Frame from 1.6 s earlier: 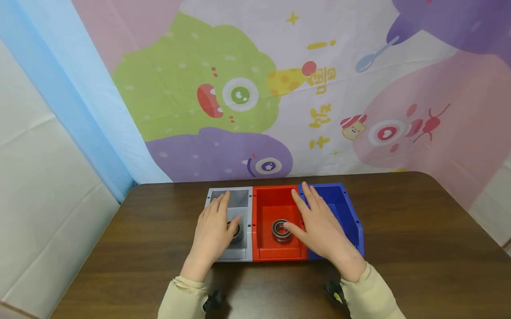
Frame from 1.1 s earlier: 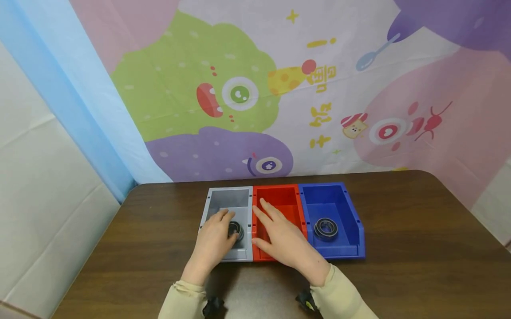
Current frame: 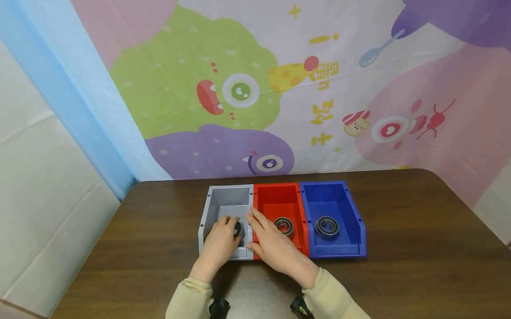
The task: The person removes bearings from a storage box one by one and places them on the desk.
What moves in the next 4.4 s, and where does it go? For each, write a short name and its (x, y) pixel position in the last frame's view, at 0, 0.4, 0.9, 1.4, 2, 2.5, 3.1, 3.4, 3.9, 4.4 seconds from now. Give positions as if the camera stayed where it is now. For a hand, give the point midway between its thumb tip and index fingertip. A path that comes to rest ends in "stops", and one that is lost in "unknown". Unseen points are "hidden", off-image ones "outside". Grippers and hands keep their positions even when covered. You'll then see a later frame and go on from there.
steel ball bearing with black seal: (235, 229) (234, 229) (234, 230) (232, 230) (231, 230) (230, 230) (229, 233) (226, 238) (222, 247) (217, 259)
left hand: (238, 224) (237, 225) (236, 226) (235, 226) (235, 227) (233, 226) (233, 230) (231, 234) (229, 242) (225, 254)

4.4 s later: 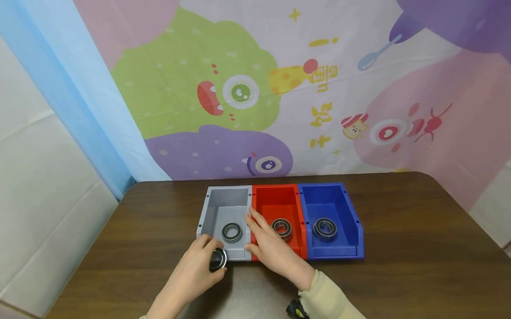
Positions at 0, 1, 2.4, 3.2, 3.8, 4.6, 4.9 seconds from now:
steel ball bearing with black seal: (216, 260) (207, 278) (207, 279) (206, 285) stops
left hand: (223, 254) (214, 274) (219, 275) (236, 225) (241, 215) (242, 224) (240, 226)

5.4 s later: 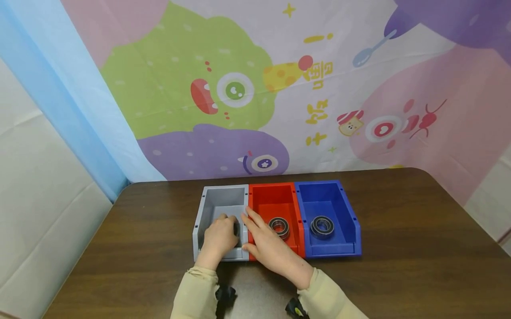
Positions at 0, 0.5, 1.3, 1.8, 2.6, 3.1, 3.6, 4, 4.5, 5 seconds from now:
steel ball bearing with black seal: (231, 228) (230, 227) (227, 221) (229, 223) (229, 239) (230, 255) (232, 273) (234, 280) (236, 283) hidden
left hand: (235, 228) (235, 227) (233, 220) (235, 221) (236, 235) (236, 251) (237, 270) (239, 276) stops

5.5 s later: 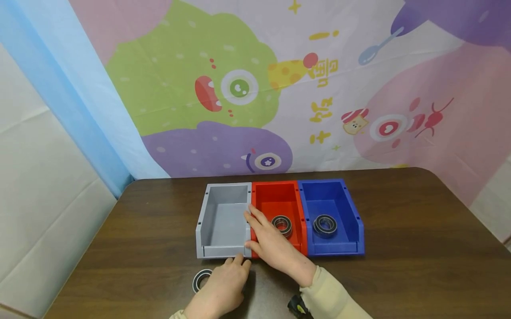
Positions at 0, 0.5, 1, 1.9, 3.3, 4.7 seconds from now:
left hand: (241, 274) (241, 274) (241, 274) (247, 222) (254, 217) unknown
right hand: (242, 224) (243, 224) (243, 224) (262, 218) (268, 222) (267, 222)

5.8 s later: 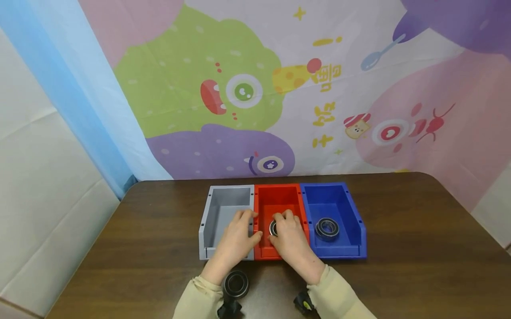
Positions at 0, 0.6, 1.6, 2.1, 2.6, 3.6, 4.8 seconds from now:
steel ball bearing with black seal: (279, 228) (280, 230) (276, 256) (274, 272) (270, 284) stops
right hand: (268, 223) (270, 225) (265, 253) (264, 269) (260, 282) (258, 286) (257, 279)

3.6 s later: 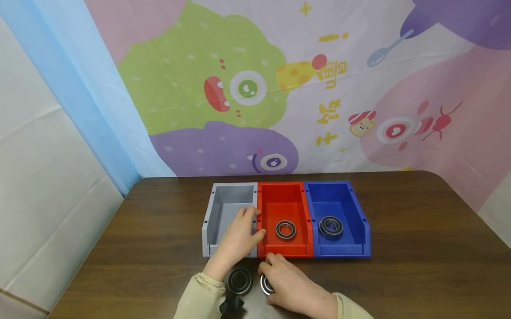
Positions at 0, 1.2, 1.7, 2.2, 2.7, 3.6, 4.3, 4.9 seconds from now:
right hand: (261, 283) (260, 277) (272, 240) (270, 221) (273, 222) stops

